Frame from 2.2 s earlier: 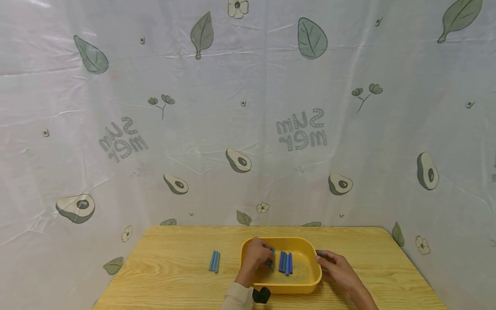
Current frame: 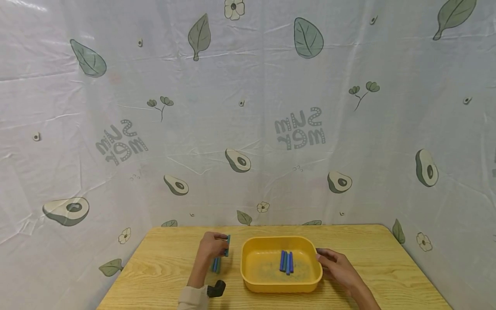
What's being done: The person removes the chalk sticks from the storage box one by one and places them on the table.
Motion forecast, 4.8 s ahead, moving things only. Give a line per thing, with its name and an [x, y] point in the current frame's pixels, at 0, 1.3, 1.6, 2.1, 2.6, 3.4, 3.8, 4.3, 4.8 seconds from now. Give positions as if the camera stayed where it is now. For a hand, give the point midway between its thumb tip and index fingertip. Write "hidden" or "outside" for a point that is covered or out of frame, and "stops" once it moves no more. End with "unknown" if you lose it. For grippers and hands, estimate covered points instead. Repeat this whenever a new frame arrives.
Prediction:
green chalk stick: [228, 245] [214, 256] [211, 259] [210, 261] [210, 262] hidden hidden [210, 262] [210, 262]
left hand: [233, 241] [217, 252] [215, 255] [214, 256] [213, 256] [232, 244] [245, 241] [256, 239] [268, 238]

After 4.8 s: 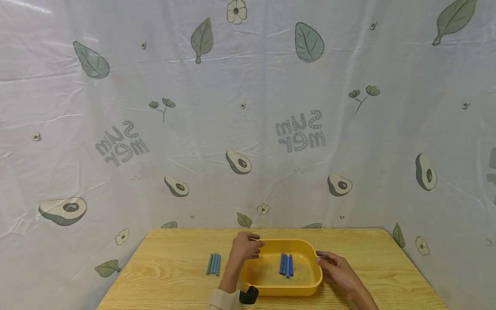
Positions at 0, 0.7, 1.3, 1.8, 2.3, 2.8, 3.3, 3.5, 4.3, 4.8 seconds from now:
blue chalk stick: [281, 263] [281, 263] [281, 263] [281, 265] [281, 265] [281, 265] [279, 264] [280, 263] [266, 252] [253, 247]
left hand: [268, 241] [281, 247] [288, 255] [288, 259] [287, 260] [286, 260] [285, 259] [285, 259] [272, 247] [259, 243]

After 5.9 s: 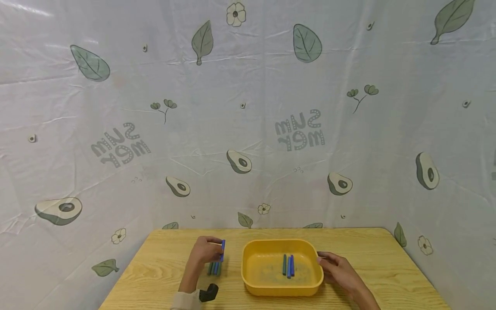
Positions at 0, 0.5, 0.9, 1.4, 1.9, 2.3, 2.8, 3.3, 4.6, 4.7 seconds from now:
blue chalk stick: [222, 251] [212, 257] [208, 263] stops
left hand: [227, 246] [217, 252] [213, 258] [213, 260] [212, 261] [211, 259] [220, 252] [236, 246] [264, 244] [267, 244]

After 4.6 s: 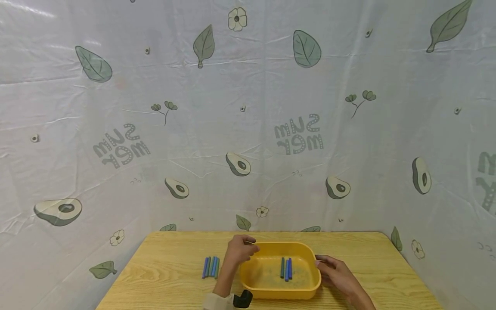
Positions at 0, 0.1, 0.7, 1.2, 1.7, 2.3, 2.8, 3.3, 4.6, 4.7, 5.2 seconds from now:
teal chalk stick: [282, 267] [282, 267] [282, 267] [282, 267] [282, 267] [282, 267] [281, 268] [281, 267] [249, 249] [247, 249] [232, 249]
left hand: [263, 246] [265, 246] [275, 250] [281, 251] [288, 258] [288, 261] [288, 262] [286, 262] [256, 244] [253, 244] [237, 244]

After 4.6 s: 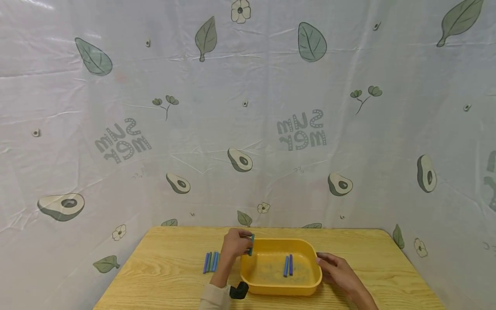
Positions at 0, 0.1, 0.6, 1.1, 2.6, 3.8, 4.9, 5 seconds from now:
teal chalk stick: [251, 245] [248, 245] [234, 245] [218, 249] [204, 262] stops
left hand: [258, 240] [255, 240] [239, 240] [222, 244] [207, 258] [213, 250] [255, 236] [258, 236]

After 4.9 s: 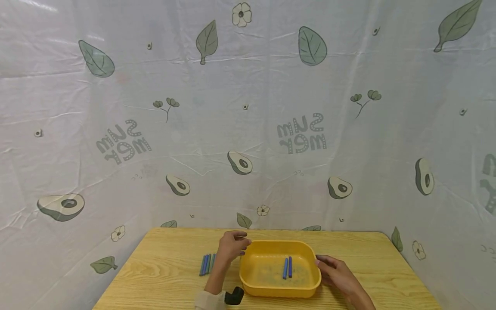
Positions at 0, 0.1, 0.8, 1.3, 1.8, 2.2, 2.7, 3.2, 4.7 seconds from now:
light blue chalk stick: [285, 268] [285, 268] [285, 268] [285, 268] [285, 268] [285, 268] [285, 268] [286, 268] [274, 262]
left hand: [254, 238] [257, 238] [275, 243] [284, 247] [291, 251] [293, 256] [293, 261] [293, 262] [279, 255]

